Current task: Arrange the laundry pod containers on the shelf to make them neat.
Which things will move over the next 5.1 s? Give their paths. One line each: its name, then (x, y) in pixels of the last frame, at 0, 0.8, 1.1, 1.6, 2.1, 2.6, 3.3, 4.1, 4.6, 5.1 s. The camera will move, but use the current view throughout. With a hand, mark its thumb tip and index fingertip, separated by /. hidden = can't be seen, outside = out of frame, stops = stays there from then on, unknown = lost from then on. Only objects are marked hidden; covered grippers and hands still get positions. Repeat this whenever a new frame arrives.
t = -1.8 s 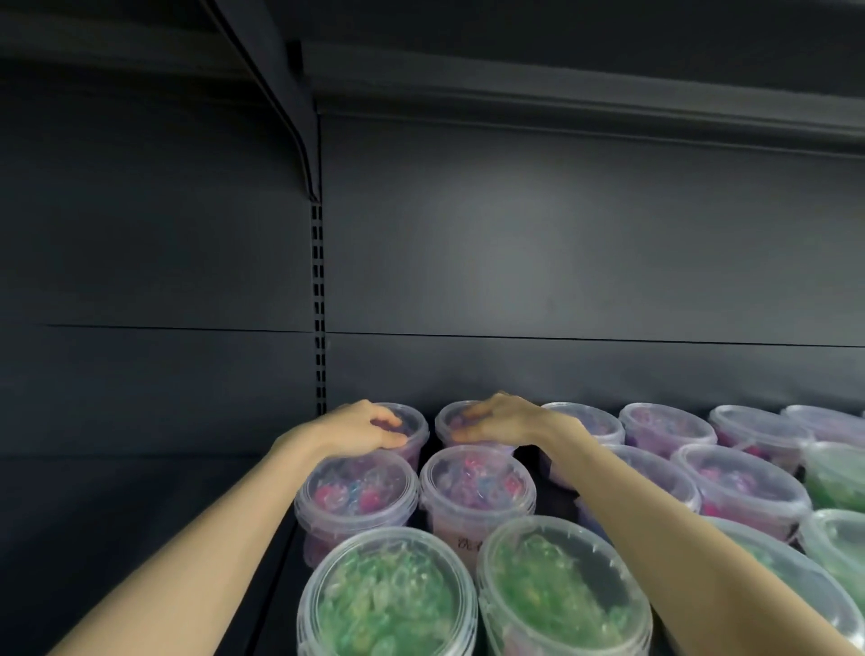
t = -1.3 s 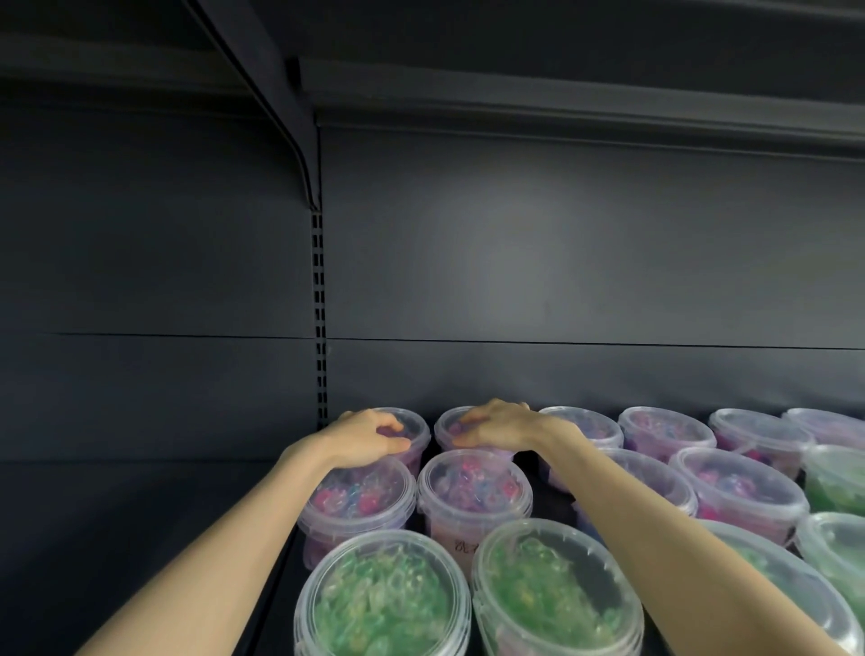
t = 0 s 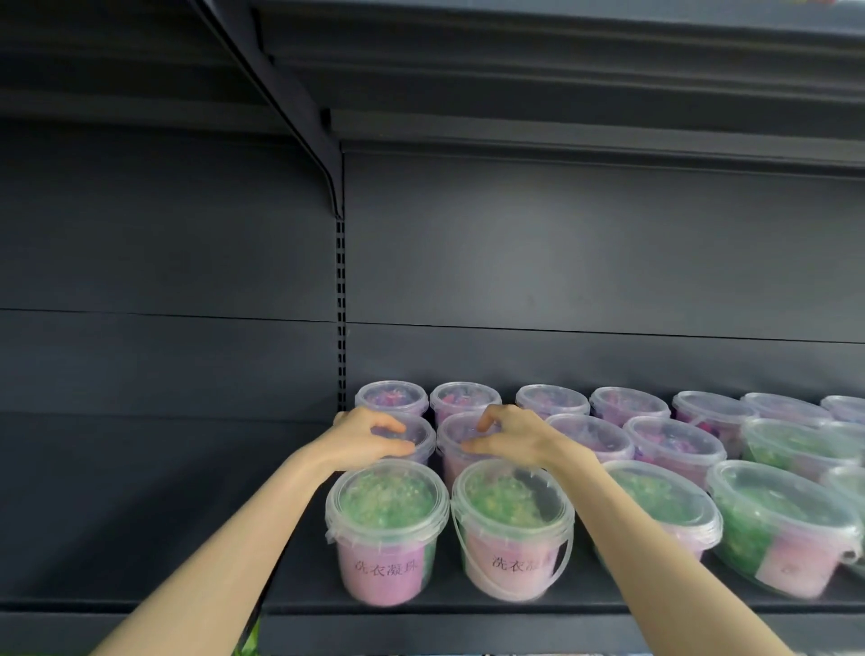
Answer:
tub of green laundry pods: (387, 530) (387, 530) (387, 530) (385, 524) (372, 516) (374, 517) (355, 519) stops
tub of green laundry pods: (512, 527) (512, 527) (512, 527) (492, 531) (496, 528) (494, 525) (482, 521) stops
tub of green laundry pods: (665, 514) (665, 514) (665, 514) (665, 514) (665, 514) (665, 514) (665, 514) (657, 536) (608, 528) (605, 524)
tub of green laundry pods: (781, 527) (781, 527) (781, 527) (781, 527) (781, 527) (781, 527) (781, 527) (740, 524) (704, 519) (708, 519)
left hand: (413, 443)/(407, 425) (409, 439)/(403, 426) (407, 437)/(406, 430) (419, 551)/(398, 500) (411, 574)/(335, 520) (407, 588)/(322, 517) outside (685, 567)/(648, 510) (653, 582)/(558, 542) (641, 575)/(550, 533)
right hand: (460, 443)/(479, 434) (455, 440)/(463, 426) (462, 440)/(472, 428) (478, 560)/(489, 478) (465, 585)/(563, 493) (459, 581)/(562, 497) (592, 625)/(584, 597) (789, 578)/(775, 513) (705, 578)/(789, 510) (702, 572)/(764, 522)

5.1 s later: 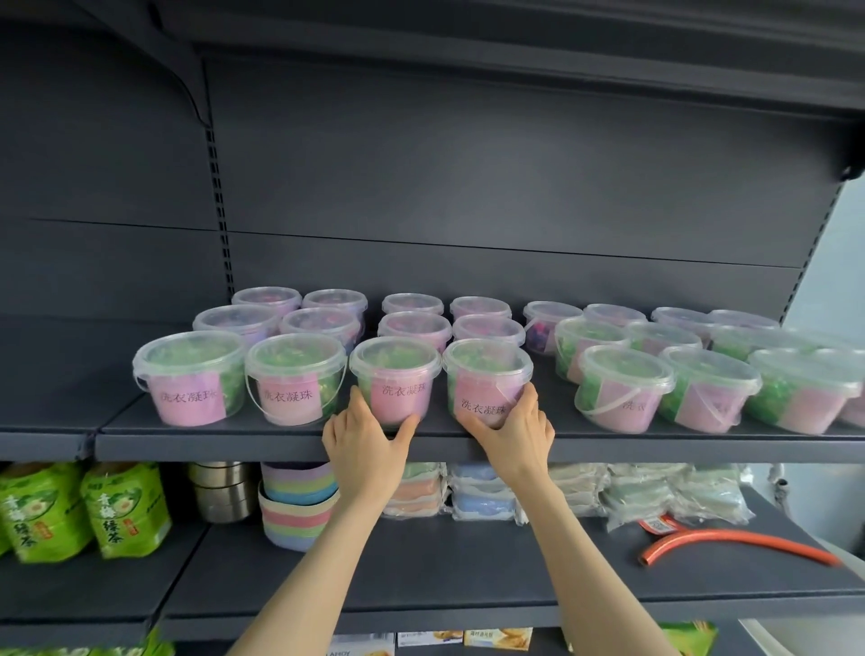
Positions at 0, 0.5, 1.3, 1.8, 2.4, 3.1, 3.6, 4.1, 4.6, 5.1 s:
tub of purple laundry pods: (487, 330) (487, 330) (480, 330) (464, 333) (473, 342) (473, 342) (473, 342) (463, 332) (470, 331) (470, 331)
tub of purple laundry pods: (480, 307) (480, 307) (480, 307) (480, 307) (474, 307) (455, 307) (456, 308) stops
left hand: (411, 413)/(350, 387) (393, 439)/(380, 434) (448, 324)/(432, 319) (421, 331)/(418, 319) (427, 305)/(425, 300) (419, 302)/(406, 302) (425, 299)/(405, 307) (418, 329)/(416, 323) (419, 322)/(415, 317) (409, 384)/(411, 356)
right hand: (459, 411)/(524, 381) (492, 429)/(519, 402) (470, 317)/(474, 313) (451, 325)/(454, 327) (467, 301)/(470, 307) (454, 303)/(448, 304) (449, 299)/(455, 303) (457, 325)/(456, 323) (459, 326)/(461, 323) (463, 386)/(471, 354)

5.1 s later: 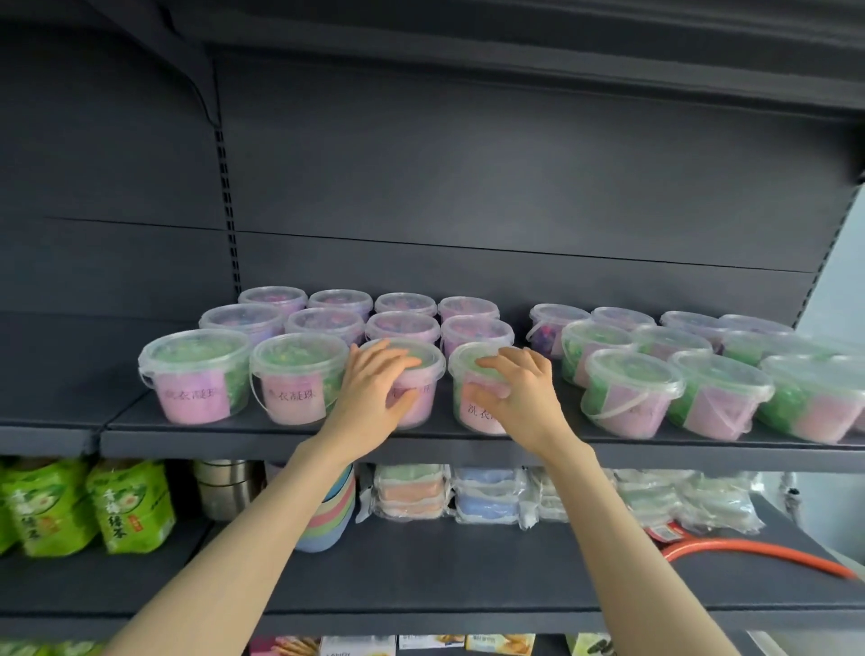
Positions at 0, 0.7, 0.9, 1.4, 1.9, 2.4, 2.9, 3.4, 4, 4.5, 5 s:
tub of green laundry pods: (631, 394) (631, 394) (631, 394) (631, 394) (631, 394) (635, 396) (598, 393) (575, 391) stops
tub of green laundry pods: (719, 396) (719, 396) (719, 396) (719, 396) (719, 396) (705, 395) (673, 394) (661, 394) stops
left hand: (412, 387)/(415, 359) (416, 419)/(356, 391) (413, 417)/(357, 390) (404, 439)/(363, 408) (547, 441)/(549, 445) (678, 425)/(654, 378) (629, 427)/(585, 373) (610, 426)/(544, 399) (604, 427)/(544, 409) (599, 428)/(540, 404) (592, 458)/(563, 434)
right hand: (467, 389)/(476, 358) (463, 424)/(522, 381) (464, 422)/(526, 379) (473, 431)/(529, 393) (641, 419)/(634, 412) (746, 415)/(751, 378) (677, 423)/(725, 365) (648, 425)/(731, 380) (649, 419)/(702, 392) (652, 422)/(696, 401) (681, 436)/(704, 424)

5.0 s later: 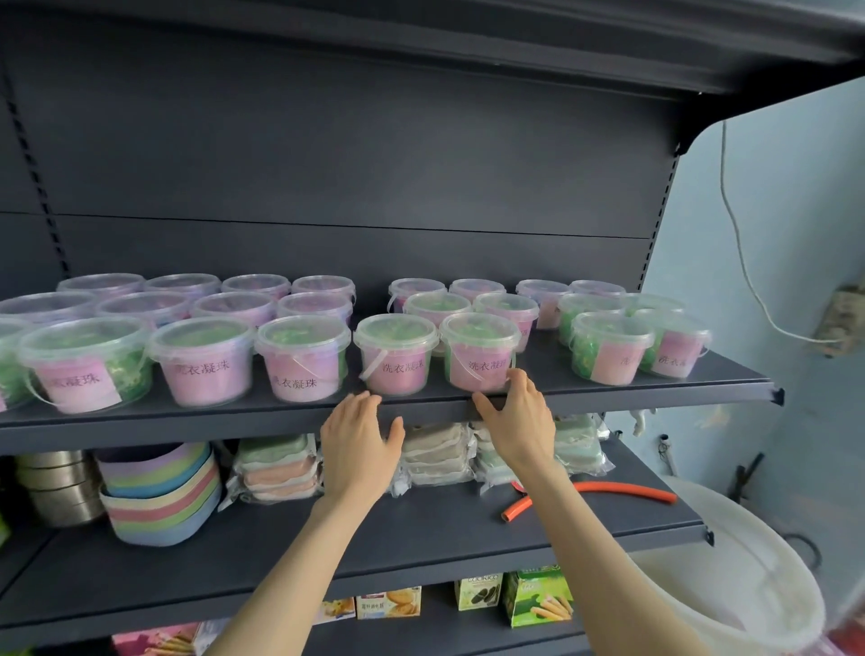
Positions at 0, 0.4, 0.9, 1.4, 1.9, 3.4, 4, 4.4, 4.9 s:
tub of green laundry pods: (437, 308) (437, 308) (446, 308) (401, 307) (400, 307) (383, 323) (383, 323) (383, 323) (394, 309)
tub of green laundry pods: (508, 312) (508, 312) (499, 311) (458, 308) (456, 307) (458, 319) (458, 319) (458, 319) (453, 307)
tub of purple laundry pods: (416, 291) (416, 291) (416, 291) (416, 291) (416, 291) (397, 291) (395, 291) stops
tub of purple laundry pods: (477, 288) (477, 288) (477, 288) (477, 288) (477, 288) (443, 290) stops
left hand: (395, 416)/(375, 396) (424, 308)/(418, 312) (449, 299)/(433, 315) (419, 304)/(396, 302) (412, 306)/(402, 302) (411, 287)/(397, 288) (408, 287)/(396, 286) (407, 289)/(396, 288) (419, 300)/(410, 296)
right hand: (480, 389)/(506, 376) (498, 317)/(498, 316) (490, 296)/(484, 302) (444, 302)/(459, 310) (454, 305)/(439, 301) (437, 285)/(450, 295) (434, 287)/(432, 288) (430, 283)/(435, 286) (441, 301)/(441, 303)

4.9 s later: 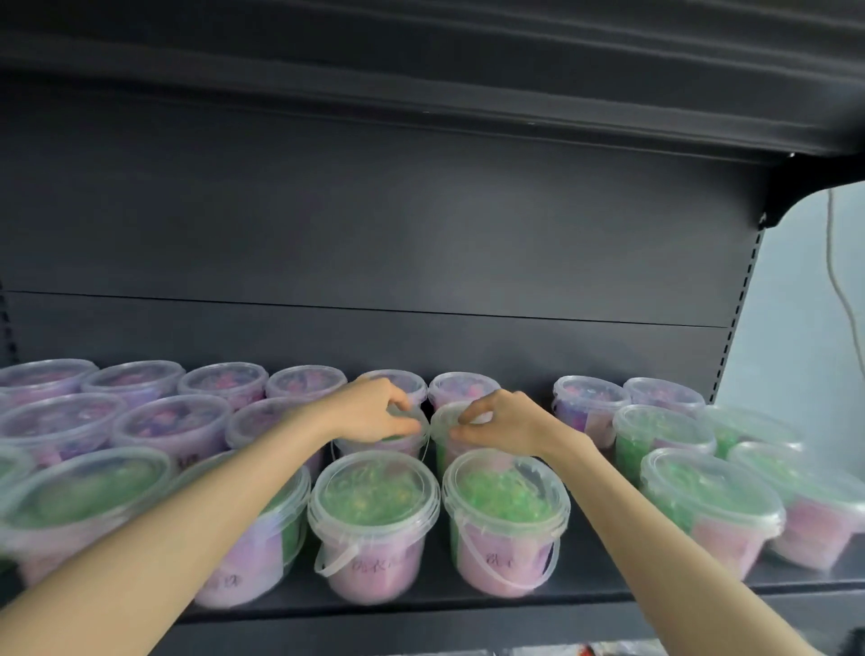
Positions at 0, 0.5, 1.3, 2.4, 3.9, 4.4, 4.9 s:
tub of green laundry pods: (373, 525) (373, 525) (390, 520) (380, 509) (341, 509) stops
tub of green laundry pods: (711, 511) (711, 511) (711, 511) (711, 511) (719, 522) (658, 515) (614, 512)
tub of green laundry pods: (808, 505) (808, 505) (808, 505) (808, 505) (757, 494) (717, 501) (689, 501)
left hand: (419, 421)/(410, 410) (418, 430)/(412, 427) (401, 545)/(399, 491) (413, 580)/(318, 542) (791, 595)/(766, 543) (722, 554)/(679, 490) (680, 569)/(594, 539)
right hand: (450, 426)/(451, 424) (456, 432)/(457, 424) (479, 548)/(479, 483) (465, 581)/(552, 511) outside (777, 551)/(828, 500) (740, 569)/(804, 497)

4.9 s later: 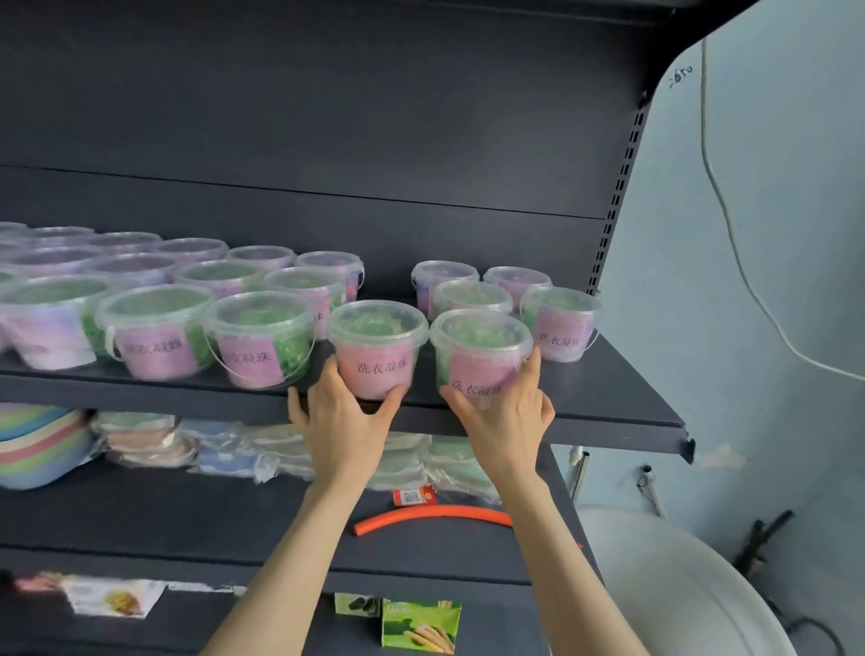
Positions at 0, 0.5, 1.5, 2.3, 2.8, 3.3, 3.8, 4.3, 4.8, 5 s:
tub of green laundry pods: (480, 358) (461, 356) stops
tub of green laundry pods: (470, 298) (470, 298) (470, 298) (470, 298) (471, 302) (472, 301) (394, 292) stops
tub of green laundry pods: (560, 323) (560, 323) (560, 323) (560, 323) (554, 324) (550, 324) (486, 295) (472, 301) stops
left hand: (402, 386)/(336, 358) (377, 388)/(320, 364) (378, 390)/(327, 377) (376, 296)/(371, 306) (494, 281)/(480, 273) (504, 305)/(469, 292) (426, 277)/(395, 263) (412, 292)/(396, 271) (413, 292)/(398, 279) (405, 291)/(408, 284)
right hand: (443, 387)/(530, 342) (420, 381)/(508, 348) (425, 381)/(504, 360) (491, 307)/(491, 310) (524, 293)/(532, 281) (514, 305)/(537, 300) (449, 279)/(470, 280) (433, 300)/(458, 277) (427, 300)/(452, 297) (442, 298)/(449, 292)

